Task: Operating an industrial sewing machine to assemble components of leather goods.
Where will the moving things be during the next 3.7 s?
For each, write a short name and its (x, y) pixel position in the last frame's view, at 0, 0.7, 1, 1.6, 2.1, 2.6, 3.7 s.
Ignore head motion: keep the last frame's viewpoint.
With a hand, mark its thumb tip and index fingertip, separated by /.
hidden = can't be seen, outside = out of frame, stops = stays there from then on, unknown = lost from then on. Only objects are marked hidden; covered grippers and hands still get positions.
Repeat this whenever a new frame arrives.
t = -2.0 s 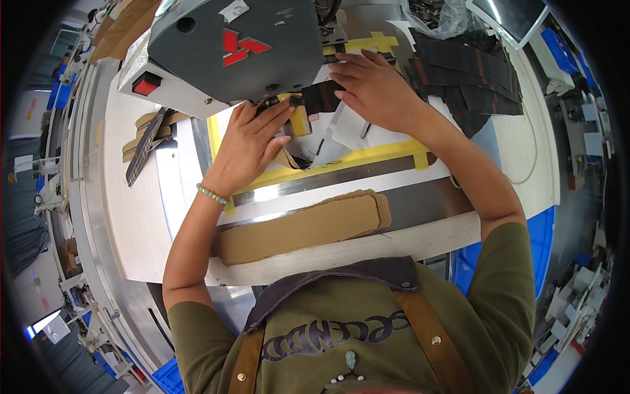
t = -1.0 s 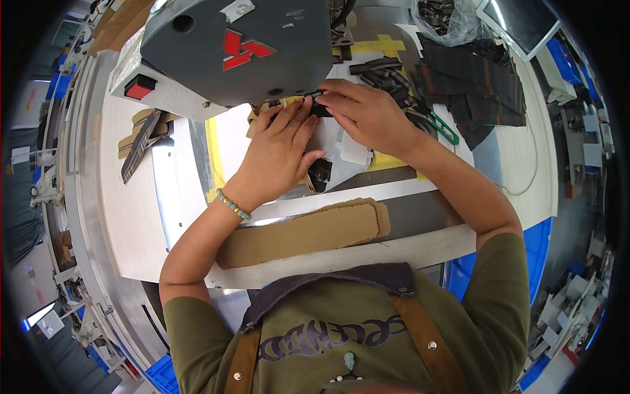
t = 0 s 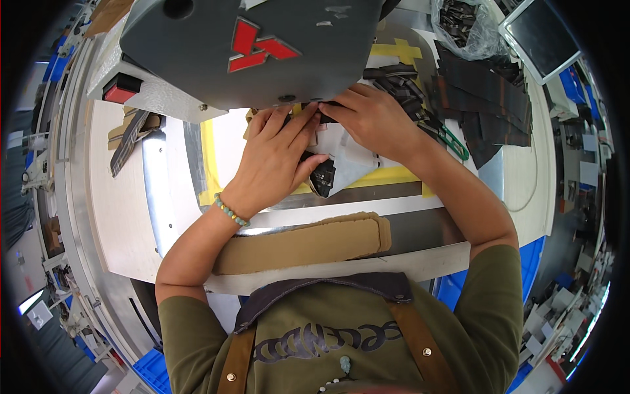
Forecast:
left hand: (322, 158)/(314, 120) (317, 157)/(318, 124) (317, 155)/(313, 115) (312, 162)/(305, 119) (309, 167)/(299, 118) (310, 169)/(301, 121) (306, 175)/(296, 119)

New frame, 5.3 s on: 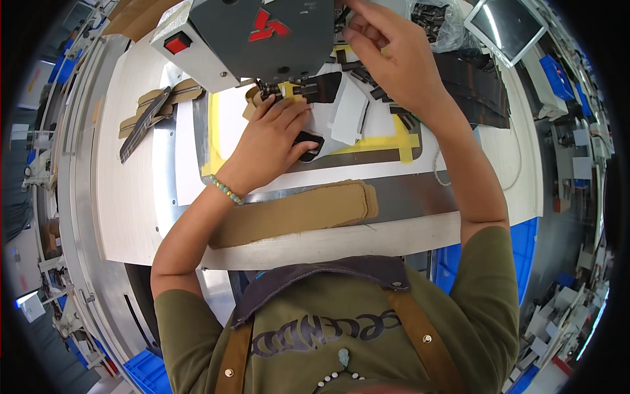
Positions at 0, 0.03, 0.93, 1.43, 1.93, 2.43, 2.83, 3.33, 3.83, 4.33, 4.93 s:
tan, plaid and white fabric loop: (313, 118) (315, 119) (306, 124) (307, 126) (306, 125) (305, 123) (305, 123) (306, 127) stops
left hand: (309, 144)/(306, 113) (311, 146)/(309, 115) (296, 149)/(298, 120) stops
right hand: (354, 35)/(346, 3) (345, 38)/outside (343, 100)/(324, 85) (338, 105)/(316, 89) (336, 104)/(316, 90) (336, 104)/(316, 89) (338, 100)/(317, 88) stops

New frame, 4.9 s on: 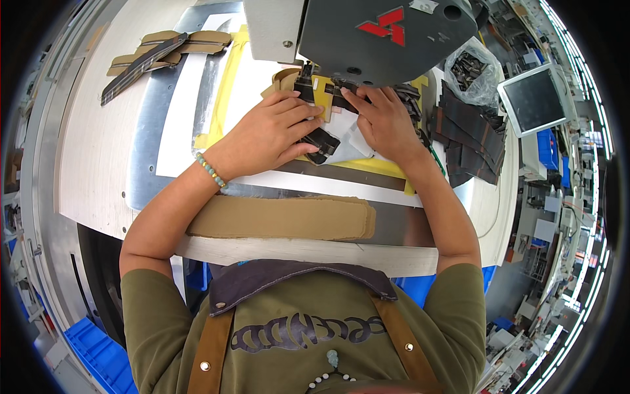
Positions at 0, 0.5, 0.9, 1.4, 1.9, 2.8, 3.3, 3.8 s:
left hand: (310, 152)/(319, 122) (308, 152)/(316, 122) (309, 152)/(315, 124) (313, 153)/(314, 126) (310, 152)/(313, 128) (287, 93)/(277, 79) (274, 91)/(240, 49) (283, 101)/(296, 84)
right hand: (363, 116)/(348, 95) (364, 112)/(349, 92) (364, 115)/(349, 93) (364, 118)/(348, 97) (363, 121)/(347, 99) (361, 122)/(346, 100) (370, 126)/(357, 111) (346, 111)/(348, 93)

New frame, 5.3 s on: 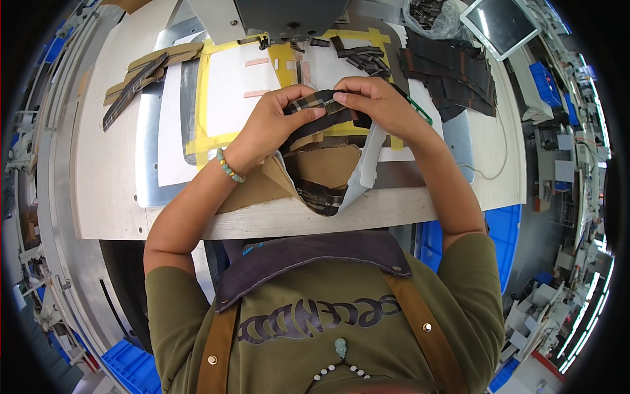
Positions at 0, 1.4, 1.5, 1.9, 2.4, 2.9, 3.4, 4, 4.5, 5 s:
tan, plaid and white fabric loop: (323, 150) (316, 165) (310, 164) (296, 152) (321, 159) (498, 231) hidden hidden hidden hidden
green thread snips: (416, 108) (339, 99) (333, 99) (343, 90) (419, 84) (450, 128) stops
thin dark sewing thread: hidden hidden hidden hidden hidden hidden hidden (354, 53) (330, 93) (296, 45)
left hand: (322, 115)/(324, 107) (311, 143)/(311, 134) (307, 134)/(306, 124) (293, 110)/(298, 104) (322, 128)/(327, 120) (363, 111)/(372, 101) (340, 133)/(354, 116) (336, 78)/(363, 56) (315, 113)/(316, 105) (277, 59)/(277, 55)
right hand: (335, 99)/(335, 108) (316, 100)/(307, 102) (321, 110)/(317, 105) (332, 99)/(330, 88) (410, 88)/(415, 73) (535, 226)/(531, 211) (419, 79)/(405, 54) (349, 66)/(347, 70) (359, 102)/(355, 107) (312, 35)/(306, 38)

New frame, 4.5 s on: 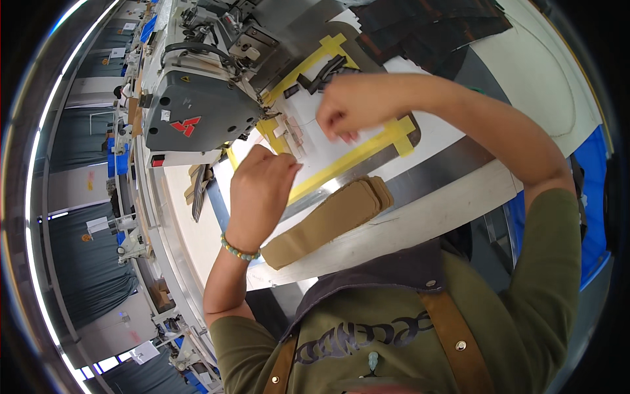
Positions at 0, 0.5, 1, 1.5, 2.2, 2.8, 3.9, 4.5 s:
green thread snips: (455, 92) (455, 92) (455, 92) (450, 90) (369, 160) (351, 154) (471, 77) (460, 77)
thin dark sewing thread: (307, 148) (266, 119) (326, 162) (313, 157) (329, 160) (335, 161) (270, 142) (267, 122)
left hand: (304, 173)/(299, 167) (257, 144)/(254, 142) (324, 169)/(327, 147) (323, 174)/(322, 172) (327, 168)/(327, 165) (330, 169)/(329, 165) (270, 214)/(260, 207) (278, 137)/(274, 132)
right hand: (339, 136)/(341, 140) (273, 99)/(274, 102) (355, 171)/(361, 174) (461, 85)/(455, 73) (344, 138)/(341, 163) (349, 165)/(370, 154) (459, 73)/(469, 62) (337, 108)/(331, 101)

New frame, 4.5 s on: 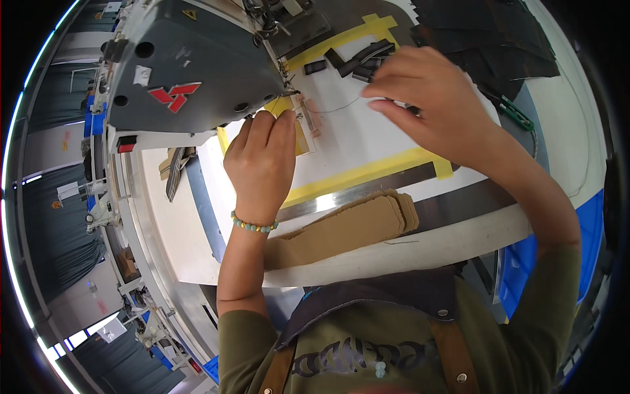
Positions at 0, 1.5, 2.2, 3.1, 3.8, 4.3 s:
thin dark sewing thread: (279, 102) (283, 98) (281, 99) (281, 95) (282, 93) (295, 99)
left hand: (289, 123)/(288, 117) (279, 106)/(279, 111) (278, 103)/(278, 108) (274, 101)/(273, 103) stops
right hand: (381, 106)/(375, 95) (315, 80)/(317, 78) (314, 81)/(317, 78) (295, 92)/(285, 82) (289, 92)/(284, 86) (306, 92)/(308, 84)

